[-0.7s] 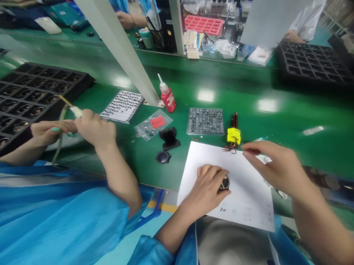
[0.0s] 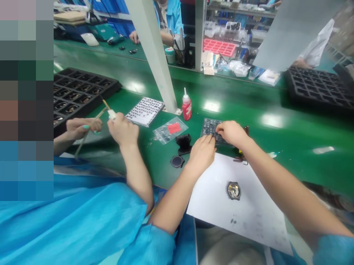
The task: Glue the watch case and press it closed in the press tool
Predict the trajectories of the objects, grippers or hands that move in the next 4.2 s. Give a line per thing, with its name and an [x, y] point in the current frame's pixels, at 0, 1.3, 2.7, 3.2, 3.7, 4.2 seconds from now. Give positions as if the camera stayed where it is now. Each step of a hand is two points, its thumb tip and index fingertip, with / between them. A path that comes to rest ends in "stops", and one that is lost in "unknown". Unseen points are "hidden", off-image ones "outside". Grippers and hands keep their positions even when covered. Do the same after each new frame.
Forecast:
left hand: [215, 148]/[215, 140] [216, 148]/[215, 140] [297, 226]/[303, 221] [290, 217]/[295, 214] [290, 216]/[293, 213] [289, 215]/[293, 212]
right hand: [216, 133]/[217, 132] [216, 135]/[220, 135] outside outside outside/[352, 199] outside

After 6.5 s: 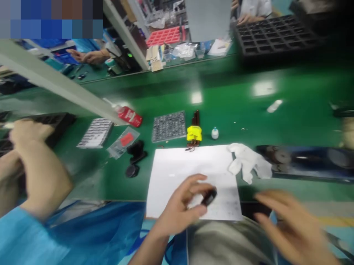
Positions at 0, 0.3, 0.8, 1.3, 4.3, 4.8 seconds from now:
round black watch case: [209, 197] [252, 203] [274, 181] [281, 176] [282, 153] [282, 153]
left hand: [205, 209]/[205, 178] [243, 202]/[245, 190] [262, 192]/[265, 168] [271, 183]/[283, 164] [281, 162]/[288, 145] [281, 163]/[288, 144]
right hand: [255, 217]/[249, 200] [255, 206]/[250, 199] [283, 190]/[283, 192] [286, 186]/[291, 189] unknown

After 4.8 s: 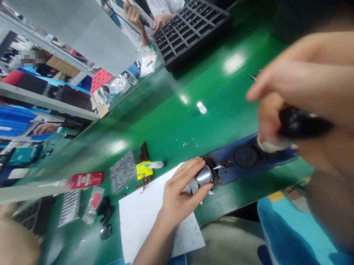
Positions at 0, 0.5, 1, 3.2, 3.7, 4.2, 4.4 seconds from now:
round black watch case: [204, 174] [203, 174] [179, 220] hidden hidden hidden [192, 235]
left hand: [209, 184]/[206, 163] [209, 183]/[206, 166] [187, 236]/[170, 207] unknown

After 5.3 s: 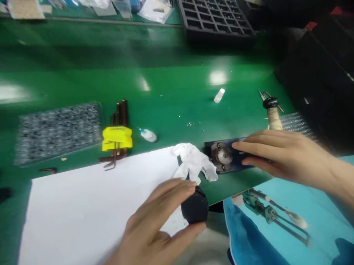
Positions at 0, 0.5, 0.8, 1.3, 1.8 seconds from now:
round black watch case: [195, 206] [218, 145] [202, 139] [210, 154] [226, 156]
left hand: [197, 217]/[194, 187] [220, 151]/[214, 135] [198, 128]/[203, 135] [211, 170]/[216, 145] [226, 170]/[231, 148]

